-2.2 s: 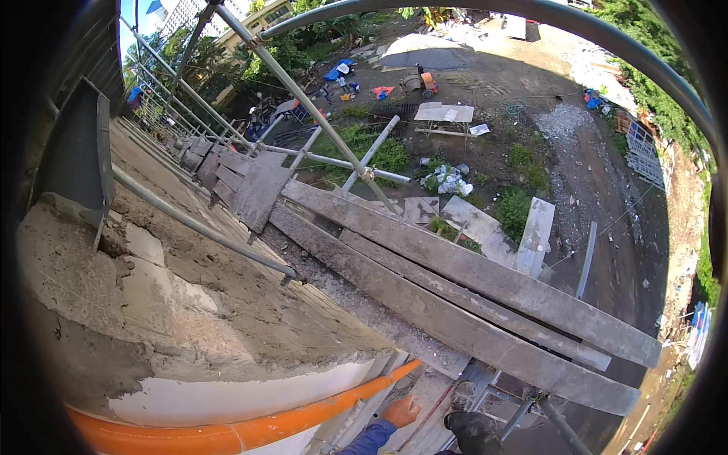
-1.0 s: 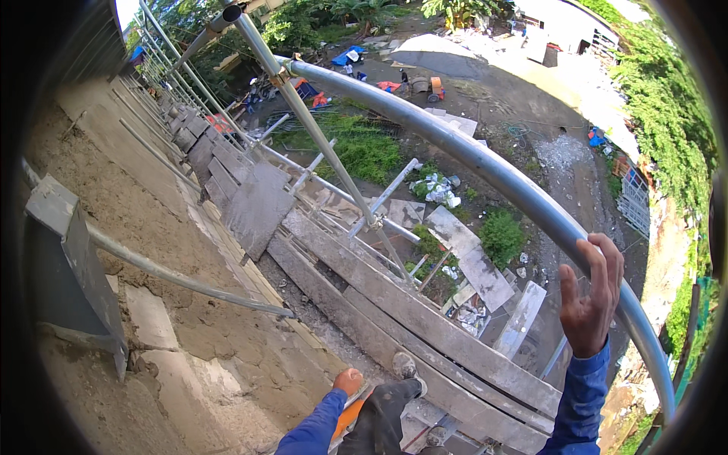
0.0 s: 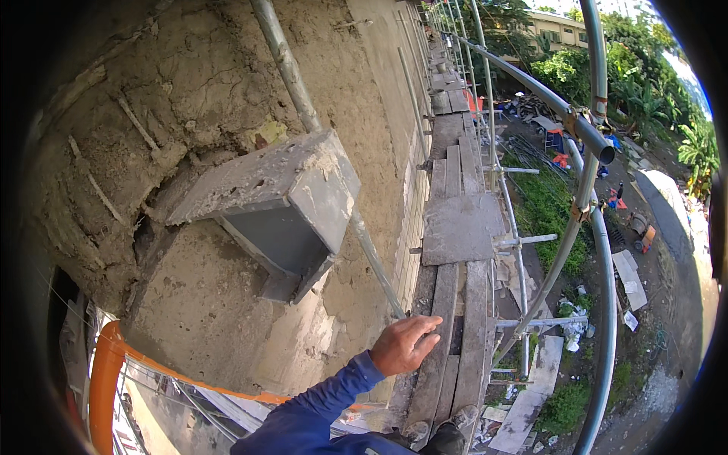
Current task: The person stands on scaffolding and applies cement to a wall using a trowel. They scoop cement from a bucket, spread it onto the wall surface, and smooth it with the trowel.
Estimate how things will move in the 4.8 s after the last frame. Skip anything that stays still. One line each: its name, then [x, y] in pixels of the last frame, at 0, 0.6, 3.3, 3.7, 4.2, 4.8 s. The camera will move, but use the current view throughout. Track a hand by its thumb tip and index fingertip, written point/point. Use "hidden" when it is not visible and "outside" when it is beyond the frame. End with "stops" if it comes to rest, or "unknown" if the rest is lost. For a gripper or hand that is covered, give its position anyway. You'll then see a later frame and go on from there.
left hand: [430, 341]/[433, 324] [266, 138]/[252, 131] unknown
right hand: outside/[586, 454] [591, 321]/[615, 307] [583, 311]/[596, 307] stops

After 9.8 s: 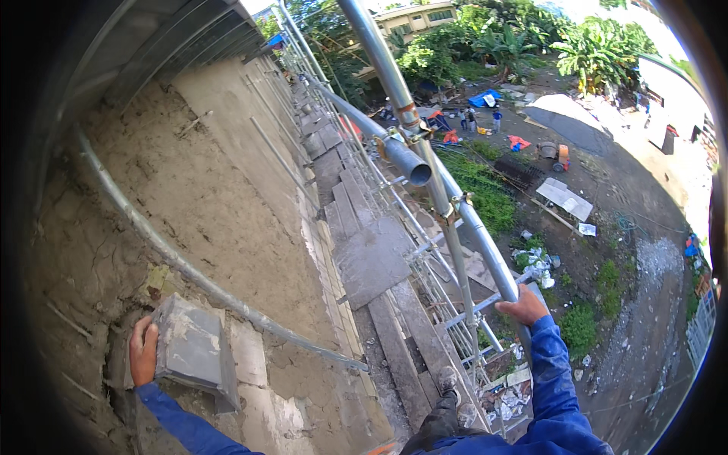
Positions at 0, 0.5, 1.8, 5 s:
left hand: [153, 327]/[150, 319] [167, 316]/[163, 313] [174, 312]/[168, 311] unknown
right hand: [499, 307]/[515, 291] [518, 294]/[520, 289] [515, 290]/[519, 279] [537, 301]/[547, 288]

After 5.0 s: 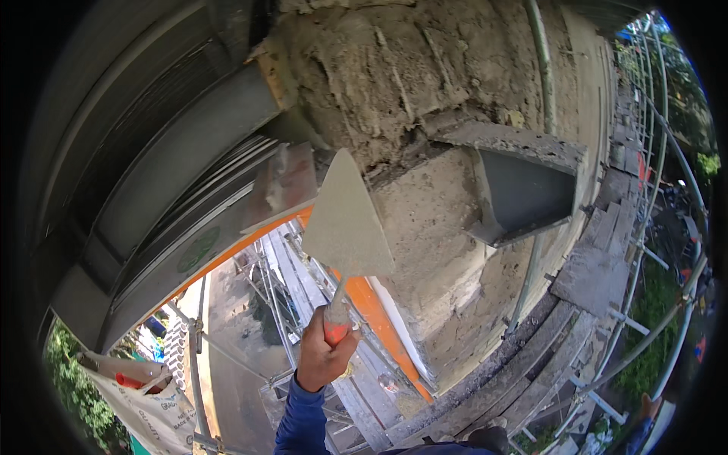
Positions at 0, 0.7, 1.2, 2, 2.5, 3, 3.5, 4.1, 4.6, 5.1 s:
pointed trowel with orange handle: [342, 256] [559, 327] [572, 286] [568, 254] [576, 221] [588, 198] [583, 199] [598, 173] [597, 170] [597, 156]
left hand: [352, 332]/[341, 314] [556, 343]/[546, 345] [573, 296]/[565, 300] [564, 258]/[558, 258] [573, 226]/[568, 223] [587, 201]/[582, 199] [583, 203]/[577, 205] [598, 175]/[593, 176] [601, 173]/[596, 175] [598, 157]/[594, 158]
right hand: [644, 405]/[651, 407] [650, 385]/[661, 386] [670, 339]/[678, 344] [664, 369]/[675, 379] [634, 334]/[632, 351] [652, 153]/[655, 149] [660, 131]/[665, 128] [654, 122]/[658, 119] [643, 105]/[647, 105] [646, 108]/[650, 107]

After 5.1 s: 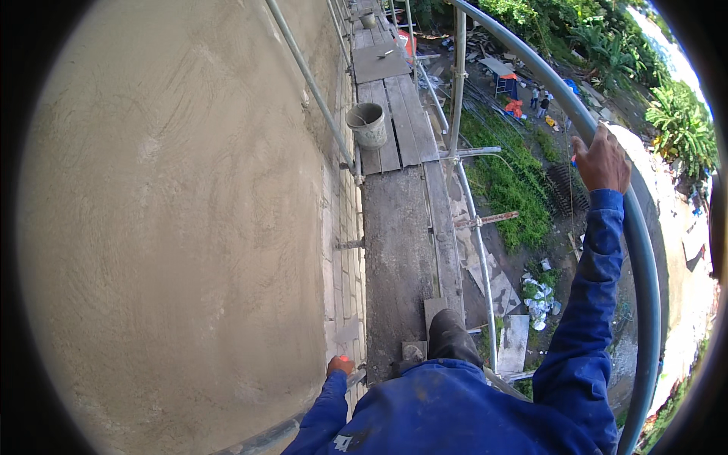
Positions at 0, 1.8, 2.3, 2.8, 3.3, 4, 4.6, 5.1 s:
pointed trowel with orange handle: [346, 339] [361, 139] [369, 148] [367, 149] [383, 151] [393, 157] [407, 167] [408, 165]
cement-stained trowel with black and orange handle: hidden [358, 103] [358, 103] [353, 110] [378, 91] [413, 148] stops
left hand: [352, 363]/[341, 363] [365, 145]/[360, 151] [376, 147]/[377, 152] [376, 145]/[377, 149] [390, 149]/[390, 154] [389, 164]/[383, 164] [401, 172]/[396, 172] [401, 170]/[397, 168]
right hand: [580, 139]/[603, 130] [448, 32]/[455, 26] [364, 121]/[367, 124] [360, 125]/[361, 127] [394, 105]/[396, 111] [415, 176]/[422, 179] stops

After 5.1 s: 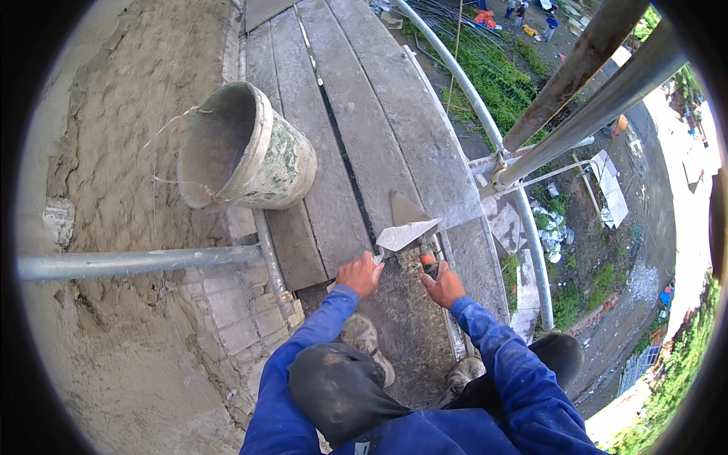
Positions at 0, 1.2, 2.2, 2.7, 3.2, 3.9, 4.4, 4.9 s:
pointed trowel with orange handle: [395, 242] [370, 229] [372, 239] [371, 237] [369, 240] [369, 238] stops
cement-stained trowel with black and orange handle: [416, 229] [456, 241] [411, 274] [406, 262] [408, 254] [406, 264] [407, 237] [402, 254]
left hand: [380, 265]/[366, 261] [380, 258]/[364, 258] [348, 276]/[344, 268] stops
right hand: [421, 277]/[438, 270] [457, 286]/[473, 273] [438, 326]/[441, 306] [436, 309]/[439, 288] [429, 301]/[436, 286] [427, 306]/[433, 288] [425, 293]/[427, 275] [425, 299]/[426, 281]

